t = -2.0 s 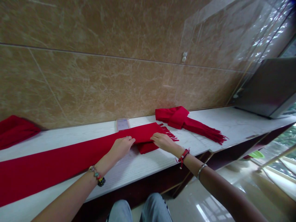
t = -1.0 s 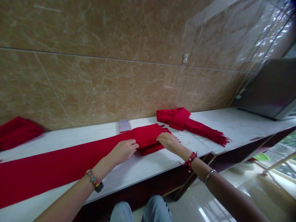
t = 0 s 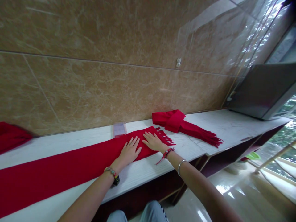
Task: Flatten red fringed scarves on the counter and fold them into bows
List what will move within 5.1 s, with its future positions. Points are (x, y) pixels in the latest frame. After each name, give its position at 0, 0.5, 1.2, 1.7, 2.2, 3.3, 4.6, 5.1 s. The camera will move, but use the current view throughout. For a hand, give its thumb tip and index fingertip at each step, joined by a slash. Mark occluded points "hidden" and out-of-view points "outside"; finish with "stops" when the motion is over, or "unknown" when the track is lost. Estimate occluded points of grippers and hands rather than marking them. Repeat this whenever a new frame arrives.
red fringed scarf: (82, 164) (82, 164) (82, 164) (77, 169) (78, 168) (96, 147) (139, 147) (130, 144)
left hand: (140, 148)/(139, 139) (127, 150)/(123, 140) (77, 155)/(80, 151) (80, 154)/(82, 152) (78, 153)/(82, 152) (98, 121)/(100, 119) (146, 138)/(145, 132) (117, 157)/(127, 153)
right hand: (144, 140)/(143, 133) (139, 137)/(138, 130) (89, 183)/(87, 178) (70, 189)/(68, 189) (64, 193)/(68, 194) (99, 154)/(96, 149) (168, 144)/(163, 141) (161, 141)/(157, 141)

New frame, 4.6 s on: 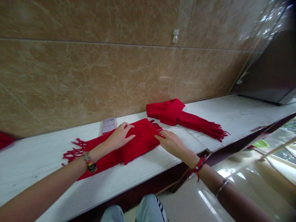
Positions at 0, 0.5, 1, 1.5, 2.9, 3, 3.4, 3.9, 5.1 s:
red fringed scarf: (127, 146) (115, 144) (115, 150) (116, 152) stops
left hand: (134, 136)/(134, 128) (99, 160)/(113, 153) (99, 172)/(111, 167) (130, 141)/(127, 131) (123, 157)/(119, 142) unknown
right hand: (159, 141)/(155, 138) (151, 139)/(147, 138) (155, 144)/(152, 144) (137, 132)/(137, 124) (139, 149)/(139, 137) (144, 147)/(144, 136) (129, 138)/(130, 130) (123, 146)/(121, 140) (71, 186)/(74, 185)

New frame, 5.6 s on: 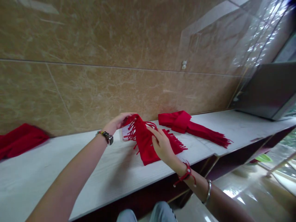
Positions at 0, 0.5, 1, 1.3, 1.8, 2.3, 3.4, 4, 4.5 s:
red fringed scarf: (150, 141) (157, 146) stops
left hand: (133, 117)/(136, 115) (154, 129)/(155, 126) (151, 148)/(147, 138) (153, 144)/(148, 135) (153, 147)/(147, 134) (153, 147)/(146, 136) (151, 147)/(146, 136) (151, 148)/(144, 137) (149, 145)/(144, 139)
right hand: (154, 138)/(146, 129) (173, 144)/(173, 134) (171, 134)/(167, 129) (168, 131)/(163, 125) (180, 129)/(177, 132) (171, 131)/(170, 133) unknown

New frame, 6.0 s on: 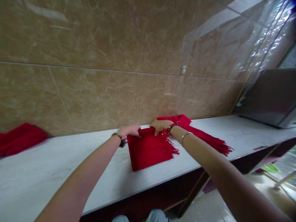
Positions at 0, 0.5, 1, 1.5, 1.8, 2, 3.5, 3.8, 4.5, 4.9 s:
red fringed scarf: (150, 148) (103, 160) (105, 167) (102, 169) (103, 169) (103, 168) (96, 170) (95, 169) (82, 173) (71, 177)
left hand: (141, 138)/(140, 134) (84, 166)/(93, 160) (78, 190)/(90, 179) (84, 153)/(88, 149) (88, 157)/(91, 150) (88, 160)/(91, 150) (56, 169)/(62, 157) (52, 167)/(56, 158) (26, 166)/(27, 160) (102, 164)/(103, 155)

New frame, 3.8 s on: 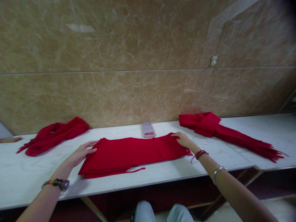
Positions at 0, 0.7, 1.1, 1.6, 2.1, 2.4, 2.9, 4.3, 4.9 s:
red fringed scarf: (134, 153) (127, 154) (122, 155) (122, 155) (122, 154) (128, 150) (128, 150) (122, 152) (122, 152)
left hand: (99, 149)/(100, 143) (83, 146)/(82, 142) (132, 152)/(131, 145) (113, 156)/(114, 149) (153, 148)/(153, 142) (152, 148)/(153, 142) stops
right hand: (179, 139)/(171, 136) (189, 136)/(180, 128) (185, 139)/(179, 133) (183, 136)/(179, 134) (174, 138)/(172, 137) (176, 136)/(174, 134) (185, 142)/(180, 140) (191, 151)/(187, 148) (206, 146)/(206, 147)

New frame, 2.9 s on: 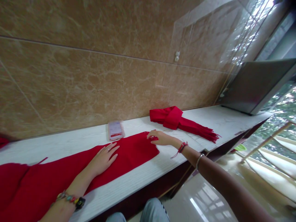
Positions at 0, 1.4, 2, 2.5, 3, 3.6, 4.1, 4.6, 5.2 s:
left hand: (116, 155)/(119, 147) (116, 153)/(119, 147) (115, 154)/(119, 147) (115, 154)/(118, 147) (115, 154)/(118, 147) (113, 154)/(117, 146) (113, 154)/(116, 146) (113, 154)/(116, 147) (105, 152)/(102, 145)
right hand: (154, 141)/(149, 139) (159, 149)/(155, 147) (172, 141)/(172, 142) (165, 146)/(161, 149) (146, 143)/(141, 138) (150, 139)/(146, 136) (150, 131)/(147, 129) (152, 129)/(149, 127) (139, 135)/(136, 133)

